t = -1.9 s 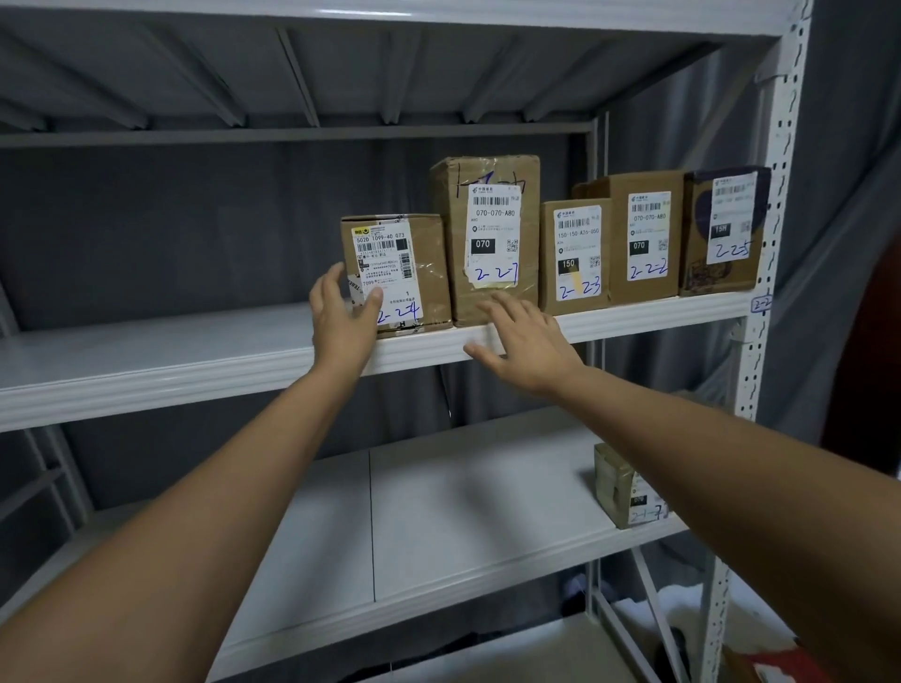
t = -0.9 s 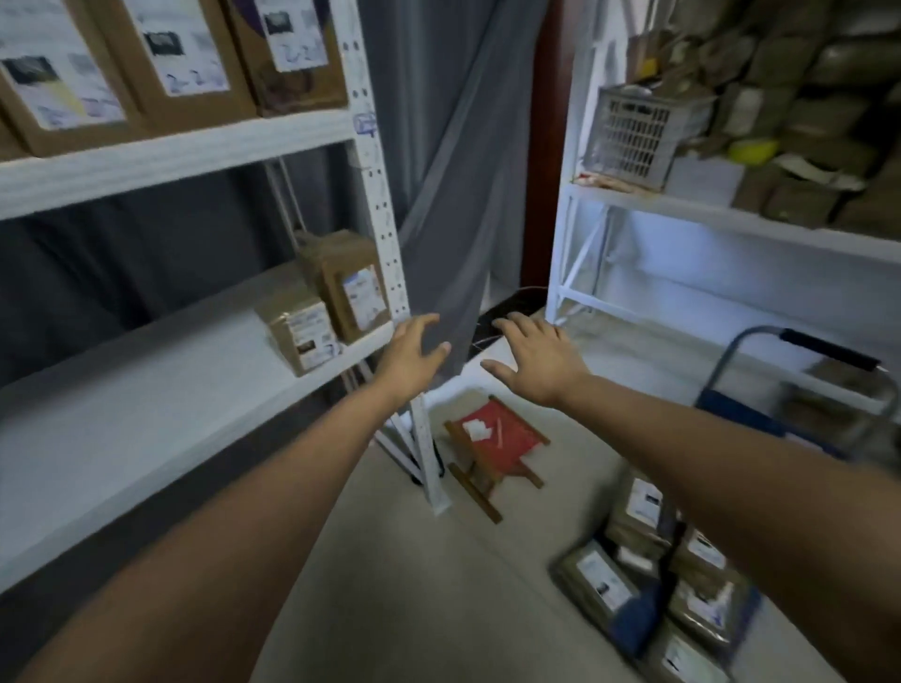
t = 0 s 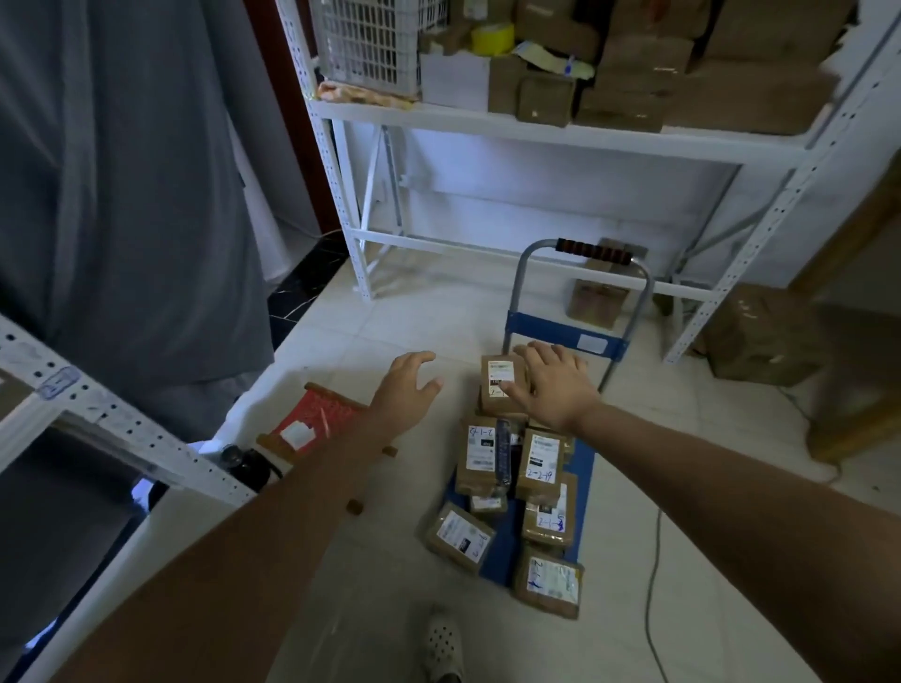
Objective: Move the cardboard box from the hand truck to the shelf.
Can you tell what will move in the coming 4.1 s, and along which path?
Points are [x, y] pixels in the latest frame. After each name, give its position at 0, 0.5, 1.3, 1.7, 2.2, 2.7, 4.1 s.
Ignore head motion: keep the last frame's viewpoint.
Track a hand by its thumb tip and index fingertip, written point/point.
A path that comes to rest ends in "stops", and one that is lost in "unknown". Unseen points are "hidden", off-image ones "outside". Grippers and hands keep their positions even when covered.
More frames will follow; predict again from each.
tan cardboard box marked 2-1-4: [563, 372] [563, 372] [563, 372] [567, 375] [570, 378] [581, 363] [471, 262]
left hand: [439, 378]/[433, 355] [462, 334]/[461, 319] [541, 377]/[540, 373] [567, 394]/[559, 375] [582, 403]/[566, 373] [583, 395]/[573, 361] [422, 254]/[405, 272]
right hand: [503, 379]/[516, 345] [540, 320]/[560, 303] [588, 371]/[599, 364] [596, 396]/[606, 388] [603, 402]/[612, 394] [603, 364]/[613, 355] [505, 222]/[518, 245]

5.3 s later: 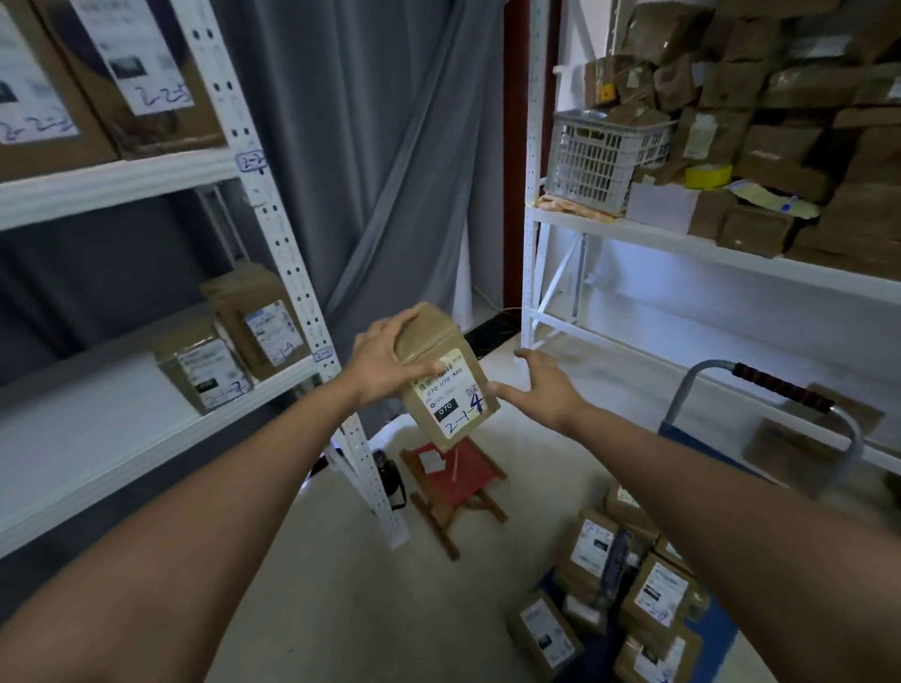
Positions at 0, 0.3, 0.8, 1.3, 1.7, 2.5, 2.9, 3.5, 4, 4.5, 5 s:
tan cardboard box marked 2-1-4: [443, 377] [319, 395] [86, 442] [31, 437] [72, 396] [115, 383] [113, 385] [112, 389] [112, 389] [112, 389] hidden
left hand: [444, 366]/[417, 307] [326, 383]/[310, 321] [108, 437]/[113, 365] [44, 431]/[46, 362] outside [53, 373]/[56, 373] [47, 371]/[56, 372] [19, 375]/[17, 365] [76, 405]/[81, 374] [311, 431]/[321, 407] [531, 488]/[540, 471]
right hand: [485, 386]/[515, 352] [350, 417]/[380, 361] [125, 444]/[137, 350] [51, 436]/[58, 351] [88, 398]/[80, 331] [129, 380]/[126, 324] [126, 385]/[123, 330] [111, 379]/[111, 322] [155, 430]/[162, 371] [374, 469]/[387, 420] [620, 536]/[636, 496]

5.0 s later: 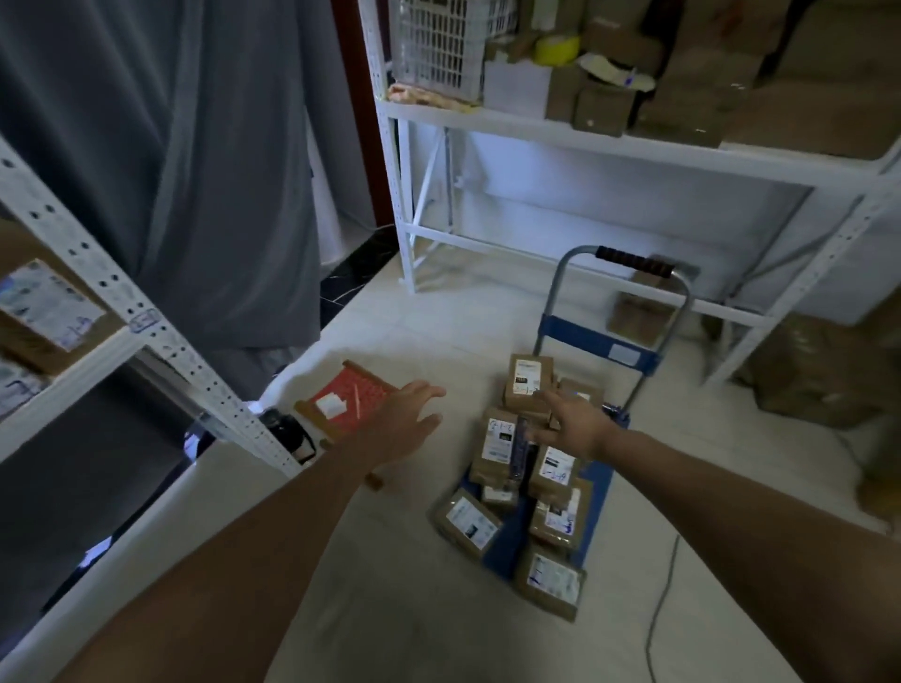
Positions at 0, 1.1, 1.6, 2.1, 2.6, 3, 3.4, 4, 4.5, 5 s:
brown cardboard box marked 2-1-3: [528, 383] [528, 383] [528, 383] [531, 379] [535, 383] [540, 384] [540, 361] [512, 278] [488, 271] [376, 323]
left hand: [435, 414]/[441, 394] [488, 336]/[494, 328] [503, 361]/[505, 353] [518, 377]/[508, 377] [517, 383]/[514, 386] [519, 386]/[515, 383] [516, 360]/[515, 361] [472, 270]/[475, 279] [427, 270]/[432, 277] [334, 308]/[341, 318]
right hand: [525, 436]/[534, 394] [539, 352]/[556, 342] [540, 378]/[551, 373] [545, 393]/[558, 390] [548, 401]/[556, 398] [552, 382]/[562, 399] [555, 360]/[556, 380] [537, 278]/[539, 298] [523, 279]/[521, 294] [423, 325]/[422, 336]

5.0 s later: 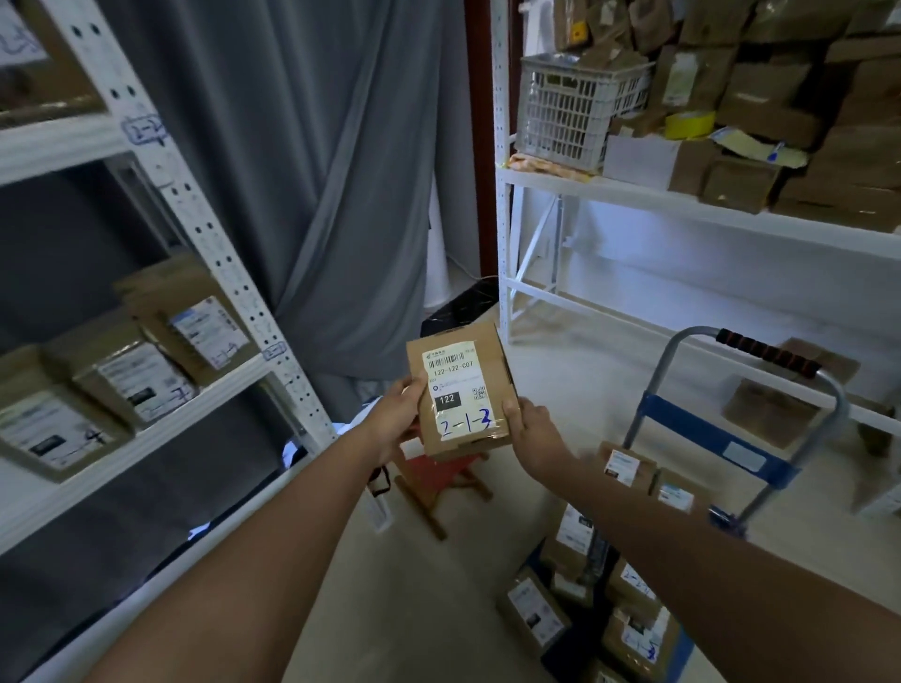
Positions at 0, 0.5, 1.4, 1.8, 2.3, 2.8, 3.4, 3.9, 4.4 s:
brown cardboard box marked 2-1-3: [462, 390] [298, 415] outside outside outside outside outside outside outside
left hand: [425, 372]/[430, 380] [266, 410]/[273, 410] outside outside outside outside outside outside outside
right hand: [508, 400]/[505, 409] [335, 415]/[351, 425] [44, 541]/[89, 490] [31, 507]/[34, 455] outside outside outside outside [61, 526]/[80, 465]

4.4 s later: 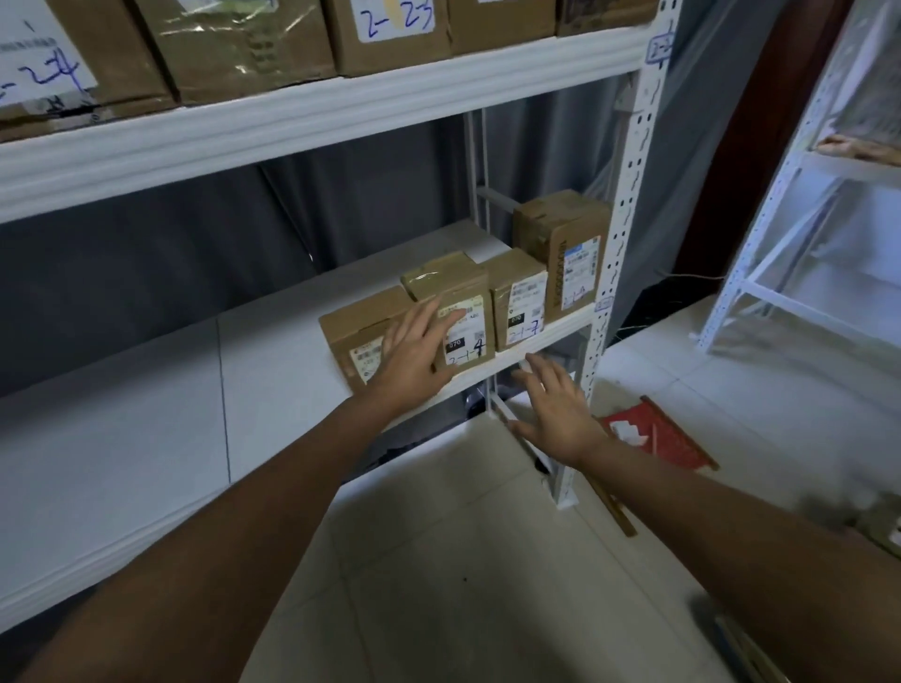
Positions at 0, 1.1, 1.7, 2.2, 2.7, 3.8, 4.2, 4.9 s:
cardboard box with blue tape marked 2-1-2: hidden [872, 589] [872, 589] [872, 589] [872, 589] [868, 583] outside outside
left hand: [457, 364]/[459, 306] outside outside outside/[900, 509] [879, 590]/[843, 572] [846, 592]/[834, 588] [866, 562]/[855, 551] outside
right hand: [507, 419]/[515, 369] outside outside outside outside outside outside outside

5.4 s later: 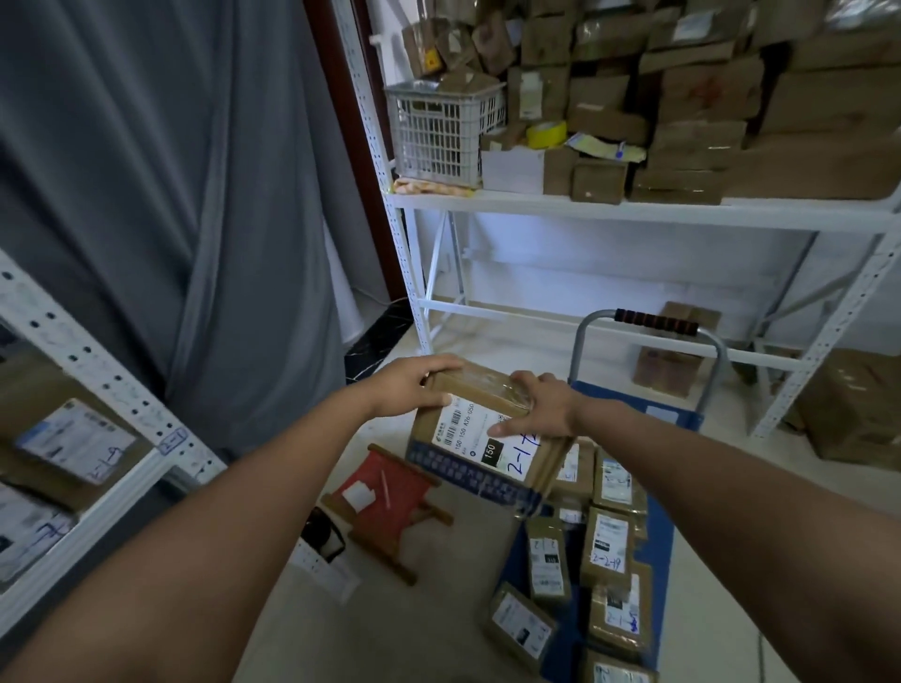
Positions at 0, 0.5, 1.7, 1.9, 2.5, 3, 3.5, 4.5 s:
cardboard box with blue tape marked 2-1-2: [490, 437] [438, 443] outside outside outside outside outside outside
left hand: [449, 399]/[463, 364] [354, 427]/[340, 388] outside outside outside unknown
right hand: [489, 431]/[512, 376] [441, 449]/[480, 390] outside outside outside outside outside outside

